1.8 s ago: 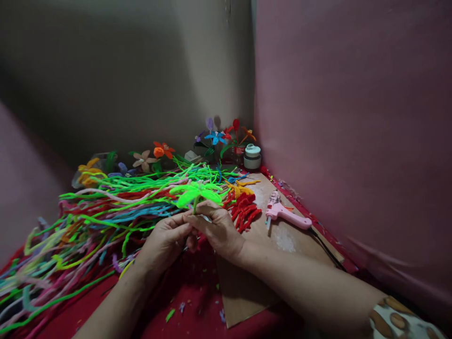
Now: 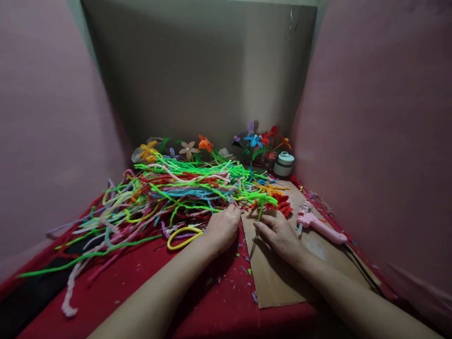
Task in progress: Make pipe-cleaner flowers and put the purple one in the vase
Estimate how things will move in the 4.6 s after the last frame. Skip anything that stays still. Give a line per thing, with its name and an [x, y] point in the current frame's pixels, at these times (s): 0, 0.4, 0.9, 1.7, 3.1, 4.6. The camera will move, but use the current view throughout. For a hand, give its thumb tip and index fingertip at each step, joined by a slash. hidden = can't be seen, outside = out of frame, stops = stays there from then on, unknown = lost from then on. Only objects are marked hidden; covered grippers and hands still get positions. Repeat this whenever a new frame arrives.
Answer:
bunch of green pipe cleaners: hidden hidden hidden [196, 171] [191, 149] [224, 196]
left hand: [234, 218]/[240, 219] [227, 212]/[232, 213] [230, 214]/[233, 219] [203, 199]/[208, 182] [204, 195]/[210, 178] [224, 192]/[222, 198]
right hand: [256, 222]/[253, 222] [262, 220]/[263, 217] [265, 228]/[269, 236] [200, 176]/[202, 171] [206, 145]/[205, 147] [220, 217]/[216, 215]

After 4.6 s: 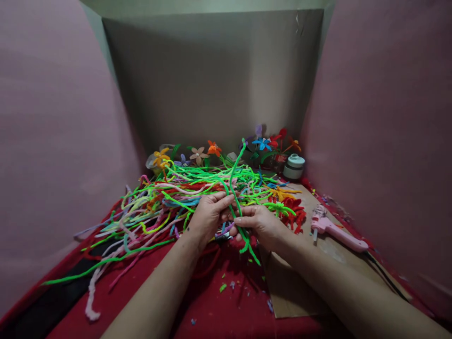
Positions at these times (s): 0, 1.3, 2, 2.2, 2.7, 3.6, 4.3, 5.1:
bunch of green pipe cleaners: [236, 201] [245, 199] [241, 204] stops
left hand: [236, 197]/[234, 203] [236, 206]/[239, 206] [241, 206]/[235, 199] [245, 209]/[236, 205] [242, 209]/[238, 203] [243, 209]/[240, 209] [233, 207]/[237, 210] [242, 208]/[243, 206]
right hand: [233, 222]/[229, 219] [242, 209]/[242, 207] [243, 203]/[246, 210] [243, 204]/[245, 210] [240, 210]/[240, 213] [241, 207]/[244, 207] [240, 211]/[241, 212] [239, 215]/[242, 212]

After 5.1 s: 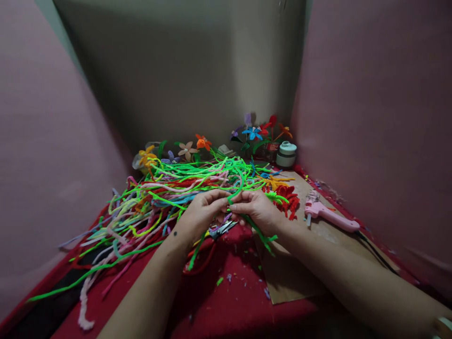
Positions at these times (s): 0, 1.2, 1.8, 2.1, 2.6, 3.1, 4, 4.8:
bunch of green pipe cleaners: [230, 201] [220, 197] [231, 202] [231, 200] [237, 199] [230, 206] [219, 220] [235, 203]
left hand: [232, 201]/[234, 200] [220, 191]/[212, 200] [235, 199]/[233, 197] [226, 200]/[230, 194] [240, 197]/[243, 199] [230, 192]/[236, 195] [187, 174]/[190, 183] [236, 198]/[236, 197]
right hand: [230, 209]/[233, 205] [257, 251]/[248, 258] [227, 204]/[238, 212] [235, 200]/[249, 206] [237, 200]/[245, 211] [232, 214]/[243, 219] [226, 224]/[231, 232] [237, 209]/[236, 216]

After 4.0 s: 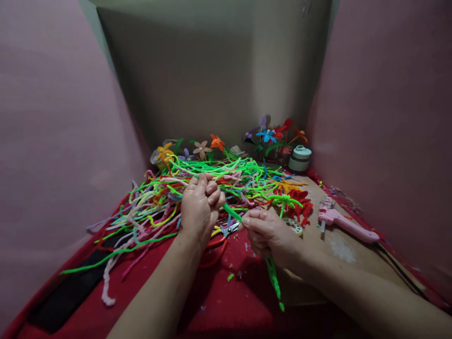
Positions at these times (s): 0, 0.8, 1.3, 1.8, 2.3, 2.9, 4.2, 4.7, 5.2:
bunch of green pipe cleaners: [235, 216] [250, 201] [228, 201] [238, 205] [247, 206] [247, 213] [237, 206] [236, 208] [243, 210]
left hand: [207, 170]/[209, 178] [252, 196]/[251, 195] [223, 179]/[222, 183] [235, 183]/[236, 188] [246, 192]/[249, 193] [248, 194]/[250, 197] [236, 185]/[236, 189] [235, 184]/[234, 188] [249, 191]/[246, 197]
right hand: [241, 220]/[246, 229] [252, 207]/[251, 213] [241, 224]/[231, 231] [248, 212]/[231, 221] [246, 214]/[241, 213] [249, 209]/[242, 216] [243, 228]/[250, 229] [250, 239]/[258, 242] [258, 250]/[266, 257]

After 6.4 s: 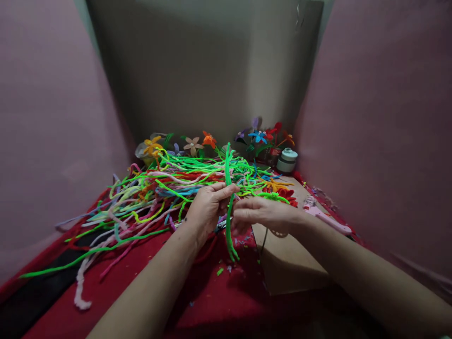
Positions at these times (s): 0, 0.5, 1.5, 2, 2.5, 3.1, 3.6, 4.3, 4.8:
bunch of green pipe cleaners: [231, 201] [235, 198] [243, 195] [241, 199] [241, 201] [239, 208] [245, 203] [240, 199] [239, 197]
left hand: [239, 187]/[238, 191] [239, 189]/[234, 193] [243, 195]/[242, 190] [241, 198]/[245, 199] [235, 199]/[245, 202] [245, 209]/[231, 214] [243, 199]/[243, 192] [246, 202]/[234, 211] [244, 200]/[235, 209]
right hand: [234, 218]/[235, 226] [235, 197]/[239, 201] [244, 195]/[248, 201] [244, 202]/[246, 203] [247, 205]/[250, 206] [249, 218]/[246, 228] [250, 201]/[251, 208] [250, 209]/[249, 218] [246, 206]/[241, 209]

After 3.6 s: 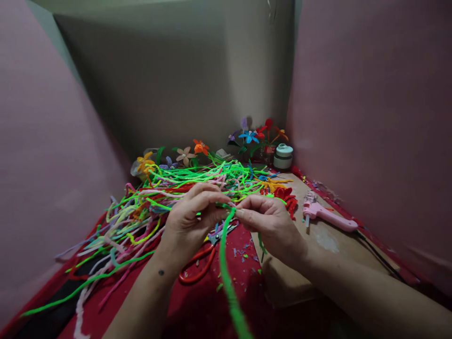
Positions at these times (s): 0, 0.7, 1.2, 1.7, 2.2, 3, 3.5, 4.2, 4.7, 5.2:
bunch of green pipe cleaners: [232, 215] [227, 211] [227, 208] [224, 209] [223, 212] [232, 226] [229, 218] [240, 231] [236, 230] [228, 223]
left hand: [229, 211]/[228, 204] [234, 213]/[222, 225] [232, 211]/[224, 221] [227, 210]/[220, 222] [225, 216]/[215, 225] [228, 214]/[225, 222] [226, 211]/[224, 215] [226, 206]/[226, 211] [227, 200]/[225, 204] [216, 197]/[217, 205]
right hand: [237, 212]/[239, 220] [238, 220]/[237, 231] [235, 217]/[231, 221] [233, 218]/[231, 222] [233, 219]/[231, 223] [232, 216]/[230, 226] [227, 218]/[228, 227] [225, 223]/[228, 229] [225, 224]/[226, 231] [225, 229]/[224, 236]

